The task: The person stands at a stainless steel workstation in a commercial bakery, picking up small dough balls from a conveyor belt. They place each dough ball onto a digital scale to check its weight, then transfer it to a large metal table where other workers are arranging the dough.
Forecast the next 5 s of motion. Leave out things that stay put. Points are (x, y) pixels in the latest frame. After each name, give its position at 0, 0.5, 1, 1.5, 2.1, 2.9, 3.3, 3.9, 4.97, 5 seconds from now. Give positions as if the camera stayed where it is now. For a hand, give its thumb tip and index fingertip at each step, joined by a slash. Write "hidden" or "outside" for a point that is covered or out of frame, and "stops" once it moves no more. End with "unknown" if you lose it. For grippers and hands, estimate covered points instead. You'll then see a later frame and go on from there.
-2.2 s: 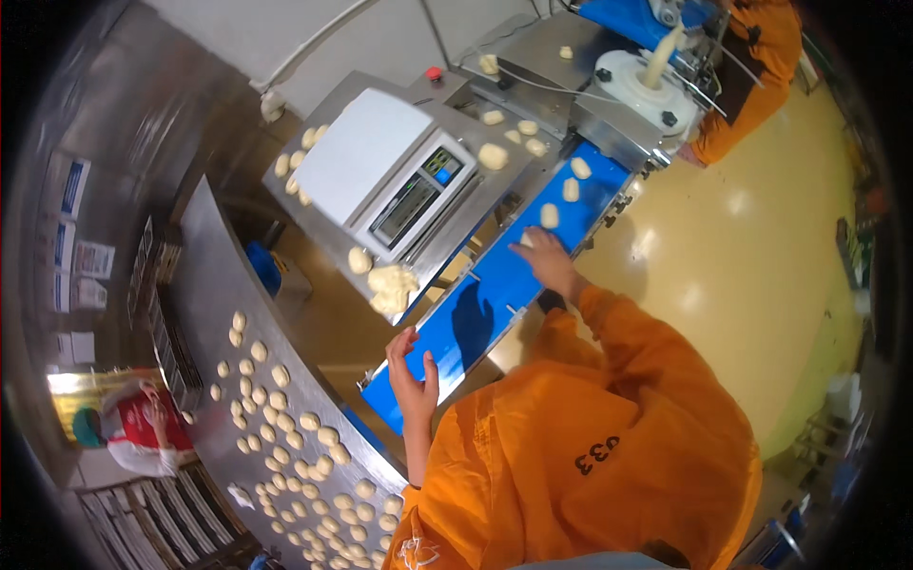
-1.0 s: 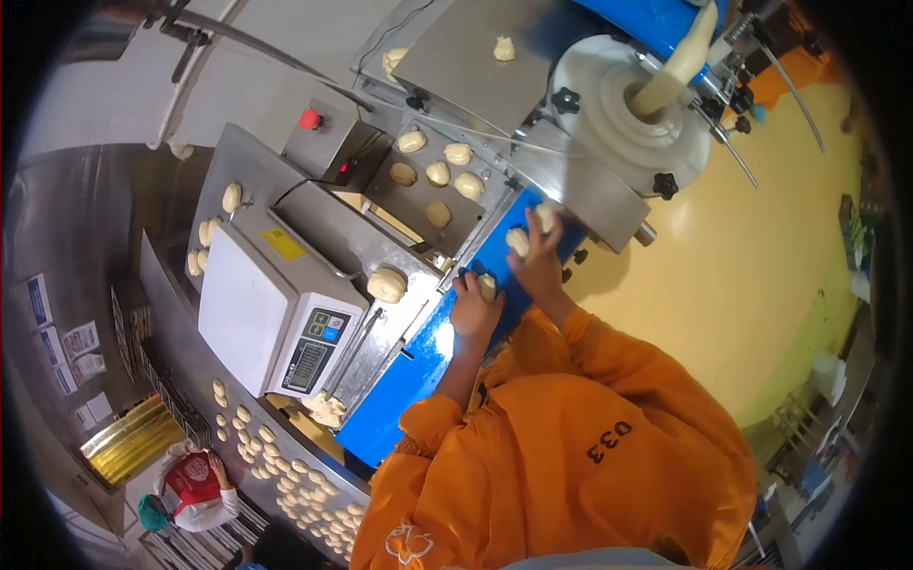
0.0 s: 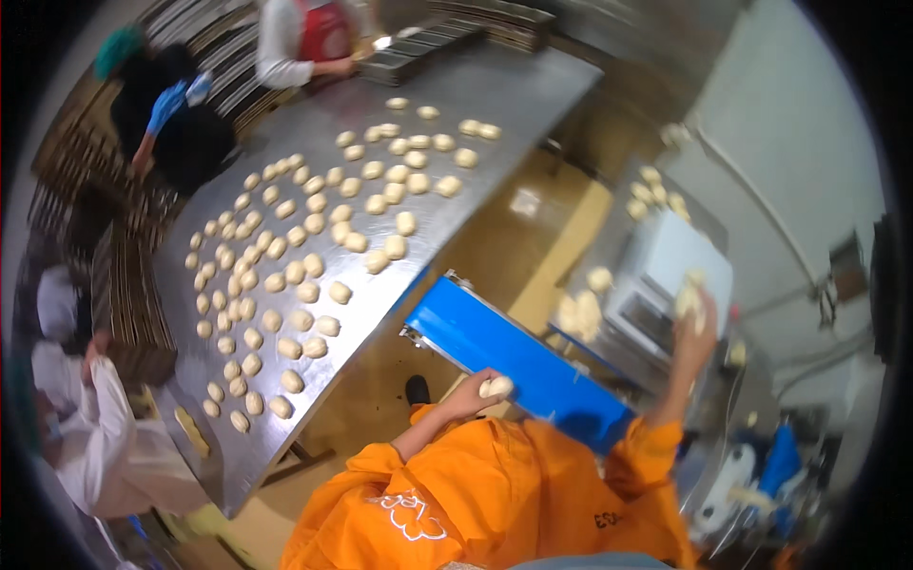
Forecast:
dough balls: (690, 302) (371, 184) (305, 124) hidden hidden hidden hidden hidden hidden hidden
dough balls: (496, 386) (328, 359) (263, 366) (273, 134) (280, 114) hidden hidden hidden hidden hidden
dough ball: (695, 284) (691, 273) (691, 273) (691, 273) (691, 273) (691, 273) (686, 256) hidden (289, 357) (275, 362)
dough balls: hidden hidden hidden hidden hidden (615, 412) (616, 456) (659, 442) (457, 327) (442, 327)
dough ball: hidden hidden hidden hidden hidden (648, 440) (648, 440) (622, 428) (286, 352) (274, 359)
left hand: (502, 397)/(502, 381) (342, 363)/(339, 350) (274, 367)/(269, 361) (285, 136)/(277, 133) (258, 92)/(270, 99) (574, 253)/(583, 234) (683, 261)/(687, 249) (616, 442)/(624, 414) (302, 357)/(296, 347) (281, 357)/(275, 351)
right hand: (693, 313)/(700, 292) (375, 168)/(366, 171) (316, 95)/(331, 98) (448, 320)/(449, 320) (499, 375)/(501, 371) (605, 407)/(622, 414) (632, 450)/(626, 445) (654, 438)/(664, 443) (465, 327)/(460, 317) (446, 322)/(441, 312)

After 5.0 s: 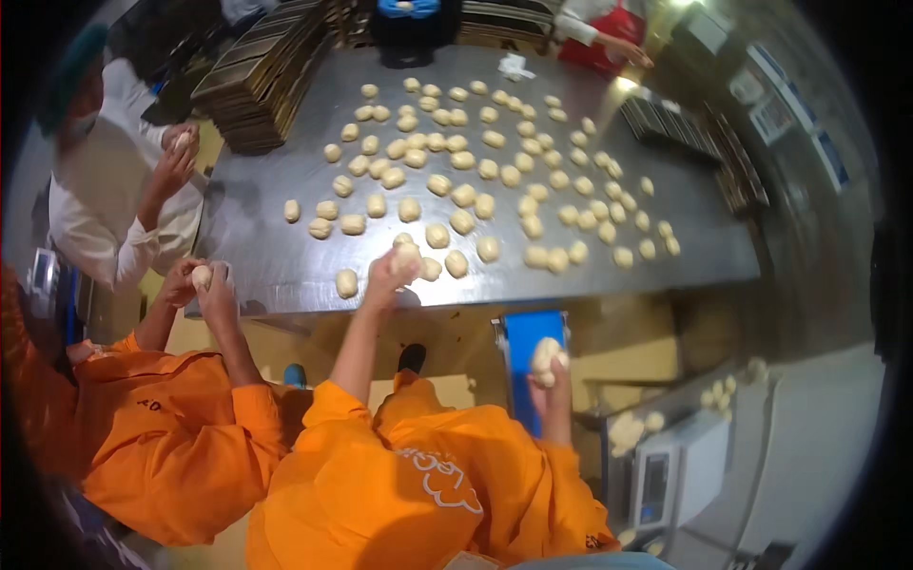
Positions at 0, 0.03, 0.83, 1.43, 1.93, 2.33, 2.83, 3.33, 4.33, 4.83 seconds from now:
dough ball: (405, 258) (386, 250) (299, 279) hidden hidden hidden hidden hidden hidden hidden
dough balls: (545, 359) (537, 350) (312, 169) hidden hidden hidden hidden hidden hidden hidden
dough ball: (407, 252) (389, 247) (318, 272) (309, 223) hidden hidden hidden hidden hidden hidden
dough ball: hidden hidden hidden hidden (577, 526) (567, 539) outside (603, 569) (705, 499) (703, 470)
dough balls: hidden hidden hidden hidden (564, 549) (564, 549) (564, 549) (565, 520) (654, 535) (707, 469)
left hand: (419, 270)/(416, 255) (399, 251)/(392, 239) (313, 268)/(296, 263) (299, 217)/(272, 201) (491, 260)/(508, 234) (567, 457)/(582, 461) (544, 535)/(566, 533) (554, 519)/(561, 511) (636, 532)/(642, 511) (695, 480)/(709, 455)
right hand: (553, 366)/(550, 353) (546, 350)/(543, 337) (301, 175)/(313, 160) (340, 154)/(342, 129) (506, 399)/(510, 394) (545, 533)/(559, 530) (548, 561)/(550, 560) (597, 554)/(602, 562) (538, 549)/(557, 554) (545, 551)/(563, 550)

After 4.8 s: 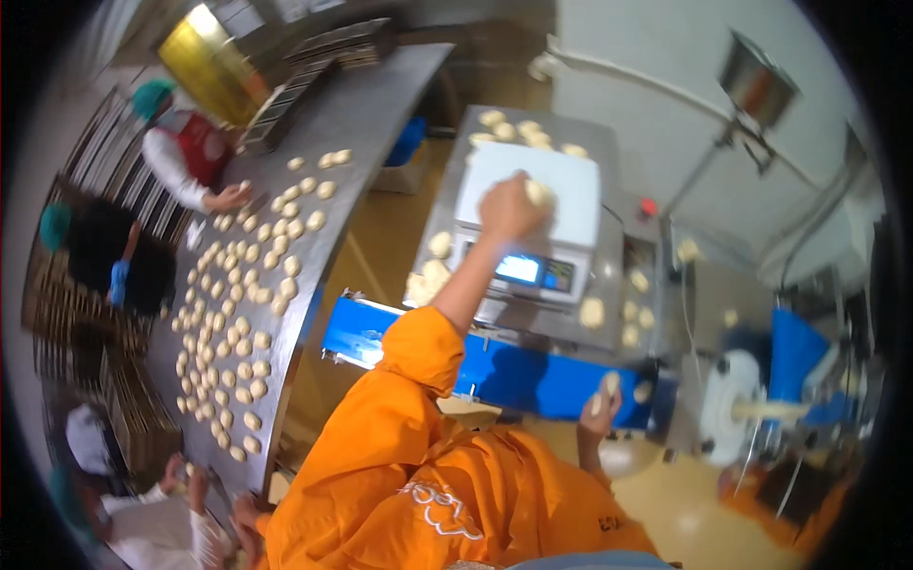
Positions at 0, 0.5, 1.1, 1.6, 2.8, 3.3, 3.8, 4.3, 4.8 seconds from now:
dough ball: (538, 194) (290, 265) (201, 347) (262, 200) hidden hidden hidden hidden hidden
dough balls: (531, 191) (273, 276) (198, 356) (259, 203) hidden hidden hidden hidden hidden
dough balls: (605, 392) (403, 325) (281, 160) hidden hidden hidden hidden hidden hidden
dough ball: (441, 244) (441, 244) (441, 244) (441, 244) (441, 244) (441, 237) (535, 187) stops
left hand: (547, 208)/(524, 180) (288, 275)/(298, 258) (202, 360)/(207, 356) (268, 199)/(265, 199) (318, 221)/(326, 212) (444, 249)/(447, 233) (520, 213)/(539, 172) (417, 302)/(433, 273) (437, 311)/(445, 288)
right hand: (593, 402)/(605, 382) (408, 344)/(395, 323) (277, 161)/(275, 146) (298, 294)/(291, 284) (428, 383)/(428, 376) (543, 405)/(541, 397) (510, 375)/(504, 365) (434, 314)/(435, 294) (440, 312)/(438, 297)

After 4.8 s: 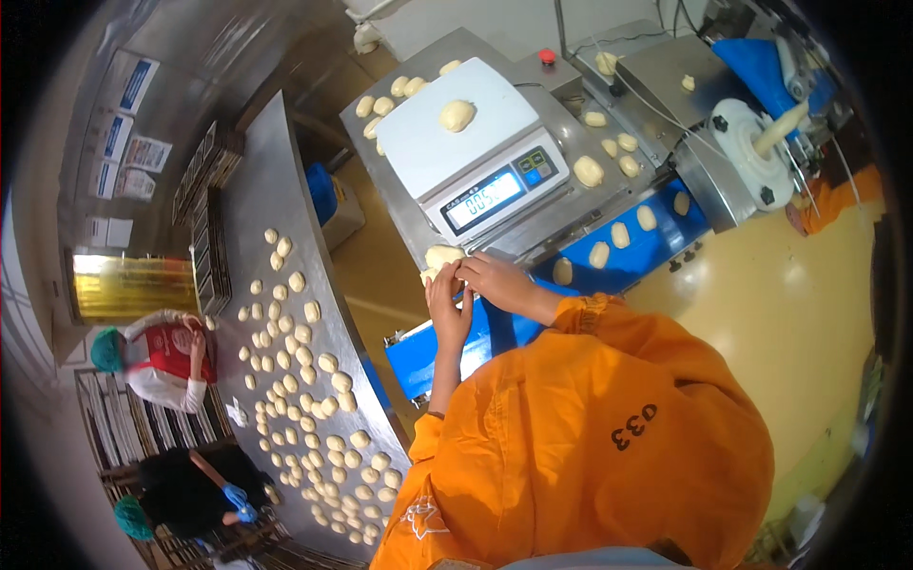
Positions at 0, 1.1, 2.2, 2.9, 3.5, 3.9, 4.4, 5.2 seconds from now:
dough ball: (456, 115) (456, 115) (404, 160) (403, 543) hidden hidden hidden hidden
dough ball: (562, 271) (562, 271) (562, 271) (471, 276) (463, 105) (463, 105) (460, 106) (563, 142)
dough ball: hidden hidden hidden (483, 337) (530, 287) (575, 277) (446, 114) (426, 139)
dough balls: hidden hidden hidden (467, 350) (490, 307) (536, 282) (523, 290) (457, 374)
left hand: (469, 286)/(458, 263) (467, 280)/(468, 273) (389, 166)/(403, 155) (418, 521)/(408, 540) (514, 308)/(509, 294) (560, 287)/(534, 276) (537, 287)/(528, 275) (461, 368)/(460, 356)
right hand: (472, 285)/(460, 274) (449, 100)/(449, 95) (534, 313)/(525, 302) (452, 297)/(434, 288) (542, 298)/(522, 296) (578, 259)/(564, 248) (451, 133)/(400, 107) (536, 174)/(512, 163)

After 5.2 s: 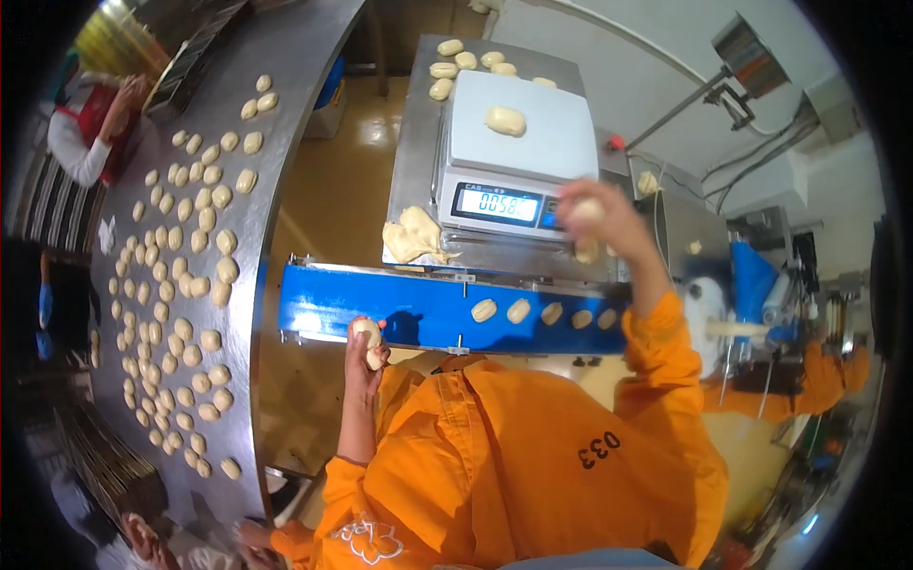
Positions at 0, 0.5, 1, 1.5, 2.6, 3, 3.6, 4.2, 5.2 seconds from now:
dough ball: (505, 121) (505, 121) (484, 105) (203, 393) hidden hidden hidden hidden hidden
dough balls: (367, 339) (447, 124) (474, 100) (180, 437) (110, 419) hidden hidden hidden hidden
dough balls: (484, 309) (474, 305) (504, 328) (279, 373) (161, 290) hidden hidden hidden hidden
dough balls: hidden hidden hidden hidden hidden hidden (451, 299) (454, 307) (489, 306)
dough ball: hidden hidden hidden hidden hidden (491, 310) (520, 312) (583, 290) (454, 107)
dough balls: hidden hidden hidden hidden hidden (549, 313) (549, 313) (594, 320) (540, 318)
left hand: (358, 332)/(361, 319) (456, 149)/(445, 114) (493, 121)/(475, 93) (206, 406)/(202, 400) (122, 410)/(109, 412) (142, 283)/(116, 293) (449, 314)/(464, 302) (457, 317)/(452, 297) (496, 314)/(490, 299)
right hand: (570, 223)/(556, 199) (470, 320)/(462, 303) (509, 322)/(498, 302) (318, 340)/(306, 328) (207, 279)/(196, 263) (386, 321)/(379, 307) (515, 318)/(519, 299) (623, 295)/(622, 277) (553, 319)/(555, 304)

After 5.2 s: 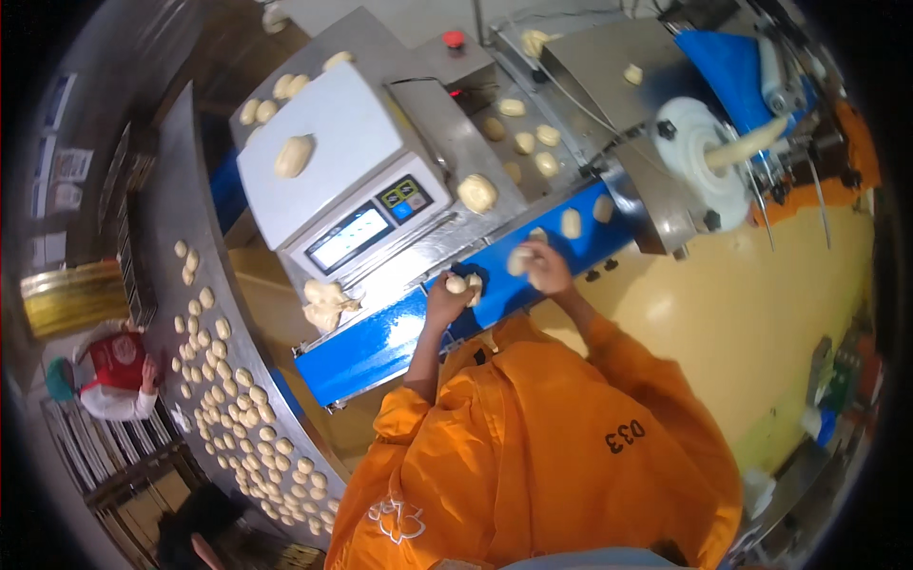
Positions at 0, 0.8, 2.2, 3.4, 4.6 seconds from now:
dough balls: (461, 285) (302, 142) (240, 506) hidden hidden
dough ball: (292, 155) (356, 136) hidden hidden hidden
dough balls: (522, 259) (517, 251) (159, 301) hidden hidden
left hand: (472, 289)/(459, 277) (318, 144)/(309, 141) (236, 501)/(242, 502) (195, 396)/(186, 393) (463, 284)/(460, 267)
right hand: (526, 260)/(520, 243) (505, 269)/(500, 243) (149, 304)/(151, 299) (291, 396)/(283, 390) (542, 270)/(529, 253)

